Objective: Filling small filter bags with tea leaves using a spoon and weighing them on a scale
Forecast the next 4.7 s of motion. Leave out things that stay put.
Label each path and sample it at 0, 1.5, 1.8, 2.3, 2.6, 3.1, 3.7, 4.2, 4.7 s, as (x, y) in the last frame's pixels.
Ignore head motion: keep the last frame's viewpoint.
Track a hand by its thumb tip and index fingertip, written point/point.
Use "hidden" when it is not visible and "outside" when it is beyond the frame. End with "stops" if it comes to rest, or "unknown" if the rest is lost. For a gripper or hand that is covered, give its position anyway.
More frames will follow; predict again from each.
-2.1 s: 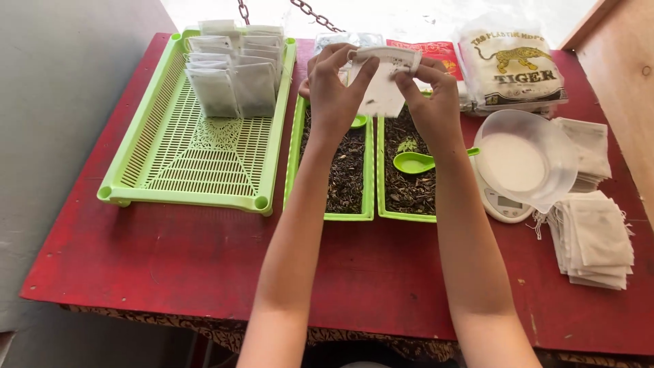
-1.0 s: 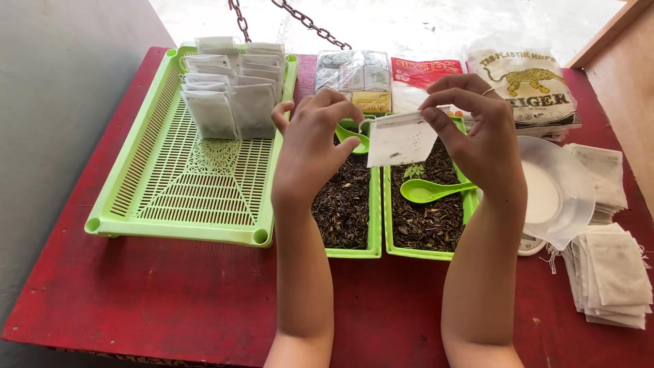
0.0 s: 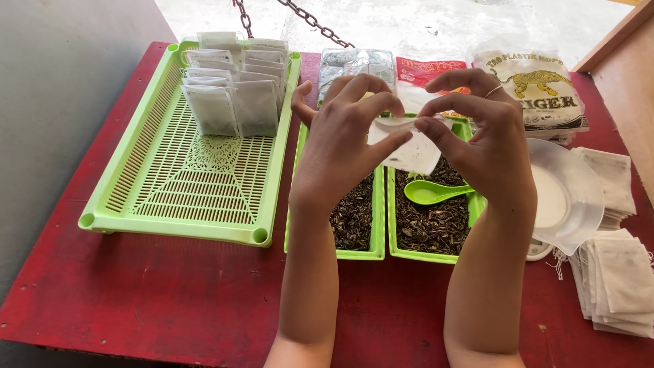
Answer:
white drawstring filter bag: (411, 146) (408, 129) (407, 144) (407, 128) (418, 125) (408, 137) (420, 143) (425, 135) (405, 130)
left hand: (414, 133)/(400, 119) (405, 120)/(400, 127) (401, 128)/(397, 131) (377, 122)/(374, 121) (404, 130)/(384, 109) (406, 121)/(392, 127) (440, 179)/(421, 121) (404, 185)/(391, 99) (386, 148)/(387, 128)
right hand: (417, 118)/(423, 117) (412, 132)/(416, 112) (418, 125)/(419, 118) (444, 107)/(447, 103) (444, 109)/(447, 103) (429, 139)/(426, 104) (447, 132)/(449, 119) (467, 121)/(469, 111) (442, 140)/(446, 111)

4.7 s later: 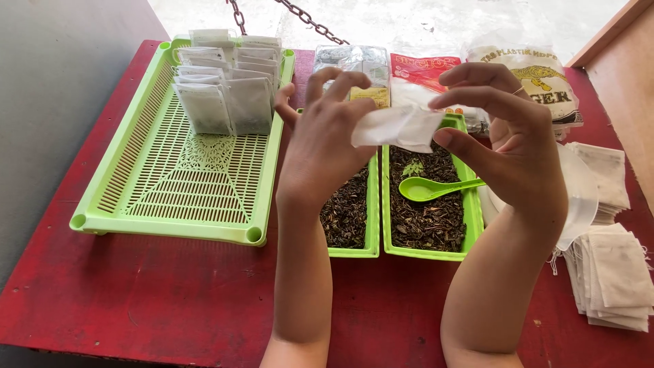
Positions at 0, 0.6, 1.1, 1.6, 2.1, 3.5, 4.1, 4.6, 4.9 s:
white drawstring filter bag: (399, 126) (369, 129) (366, 130) (383, 134) (391, 140) (386, 141) (384, 142) (383, 153) (403, 151)
green plastic spoon: (434, 188) (434, 188) (441, 187) (423, 177) (439, 170) (431, 178) (459, 160) (483, 140) (475, 137)
left hand: (379, 144)/(380, 124) (340, 147)/(350, 140) (336, 148)/(343, 145) (351, 153)/(360, 134) (356, 153)/(369, 149) (354, 157)/(357, 149) (354, 163)/(357, 155) (354, 174)/(359, 161) (393, 179)/(376, 174)
right hand: (434, 135)/(438, 105) (481, 184)/(478, 172) (472, 178)/(481, 174) (434, 152)/(436, 148) (446, 149)/(454, 147) (440, 152)/(444, 150) (482, 126)/(494, 125) (541, 101)/(534, 111) (521, 103)/(520, 111)

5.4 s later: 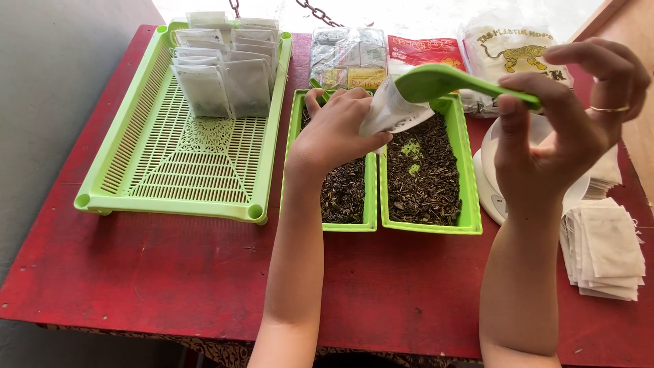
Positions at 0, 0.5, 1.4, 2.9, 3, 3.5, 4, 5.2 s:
white drawstring filter bag: (391, 110) (363, 104) (409, 103) (429, 80) (433, 86) (425, 96) (420, 124) (415, 144)
green plastic spoon: (455, 83) (433, 150) (419, 161) stops
left hand: (391, 139)/(377, 132) (355, 127)/(340, 139) (410, 151)/(396, 112) (406, 125)/(396, 122) (410, 127)/(397, 113) (400, 131)/(385, 124) (412, 124)/(405, 127) (424, 124)/(409, 125)
right hand: (507, 92)/(505, 83) (444, 118)/(454, 118) (430, 105)/(440, 109) (415, 124)/(421, 116) (415, 129)/(419, 117) (413, 123)/(423, 105) (435, 113)/(435, 94) (418, 117)/(434, 119)

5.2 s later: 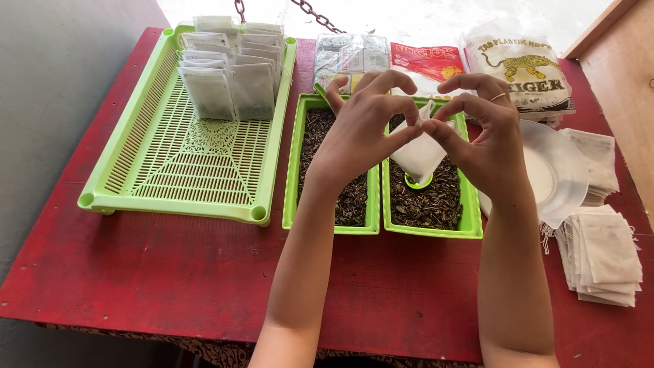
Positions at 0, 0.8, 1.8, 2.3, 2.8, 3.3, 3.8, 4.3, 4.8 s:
white drawstring filter bag: (419, 149) (411, 138) (412, 137) (408, 142) (418, 127) (407, 115) (411, 121) stops
green plastic spoon: (418, 182) (418, 182) (418, 182) (418, 182) (418, 182) (418, 182) (426, 160) (430, 156) (422, 150)
left hand: (428, 129)/(413, 130) (407, 124)/(404, 123) (410, 129)/(397, 119) (410, 125)/(401, 128) (426, 173)/(417, 107) (371, 142)/(378, 133) (380, 142)/(381, 130) (376, 144)/(379, 137) (378, 145)/(381, 138)
right hand: (422, 123)/(437, 124) (433, 122)/(435, 123) (435, 121)/(436, 119) (428, 128)/(429, 122) (447, 126)/(454, 114) (445, 108)/(442, 88) (446, 156)/(431, 149) (449, 150)/(451, 149) (454, 127)/(454, 121)

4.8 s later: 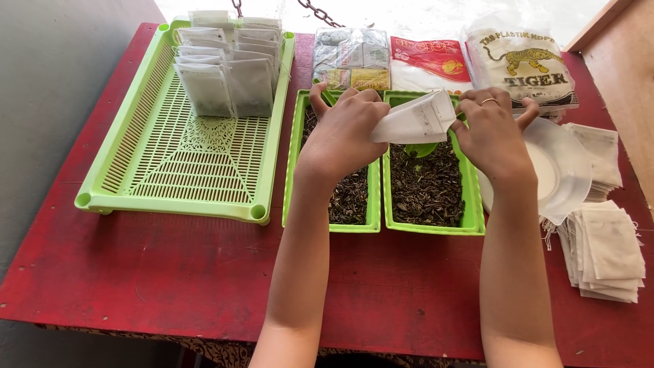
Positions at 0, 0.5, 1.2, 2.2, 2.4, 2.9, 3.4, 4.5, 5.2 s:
white drawstring filter bag: (413, 121) (411, 121) (401, 132) (407, 139) (409, 134) (384, 131) (392, 120) (447, 119) (427, 98)
green plastic spoon: (424, 148) (422, 158) (460, 136) (480, 108) (475, 104) (484, 95) (435, 158) (429, 173) (429, 173)
left hand: (378, 142)/(381, 135) (382, 142)/(382, 128) (368, 152)/(371, 146) (381, 168)/(374, 157) (397, 167)/(382, 154) (364, 145)/(356, 148) (378, 137)/(369, 138) (441, 142)/(416, 159) (420, 137)/(422, 125)
right hand: (456, 123)/(455, 117) (434, 148)/(439, 139) (476, 116)/(477, 114) (511, 86)/(514, 94) (503, 88)/(504, 94) (529, 74)/(533, 78) (449, 128)/(468, 150) (465, 108)/(458, 103) (452, 110)/(457, 88)

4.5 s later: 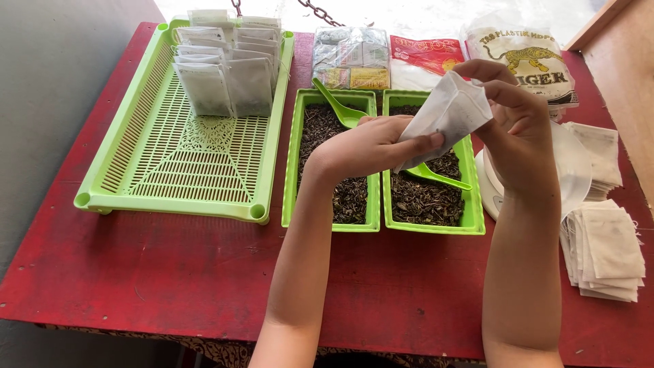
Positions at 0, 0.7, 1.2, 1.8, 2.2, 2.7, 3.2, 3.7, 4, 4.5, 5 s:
white drawstring filter bag: (446, 117) (426, 96) (438, 63) (422, 80) (437, 90) (452, 110) (450, 88) (446, 97) (444, 95) (430, 116) (422, 113)
left hand: (440, 140)/(415, 158) (419, 135)/(421, 123) (407, 121)/(409, 116) (414, 121)/(403, 116) (417, 155)/(410, 140) (436, 157)/(433, 121) (435, 118)/(413, 138) (434, 113)/(411, 118) (425, 107)/(412, 122) (420, 112)/(412, 107) (408, 100)/(407, 102)
right hand: (464, 106)/(457, 101) (451, 108)/(456, 86) (426, 115)/(432, 107) (419, 135)/(417, 114) (436, 119)/(442, 106) (438, 121)/(451, 99) (442, 108)/(443, 95) (441, 110)/(437, 99) (440, 113)/(439, 107) (440, 117)/(443, 120) (438, 99)/(436, 95)

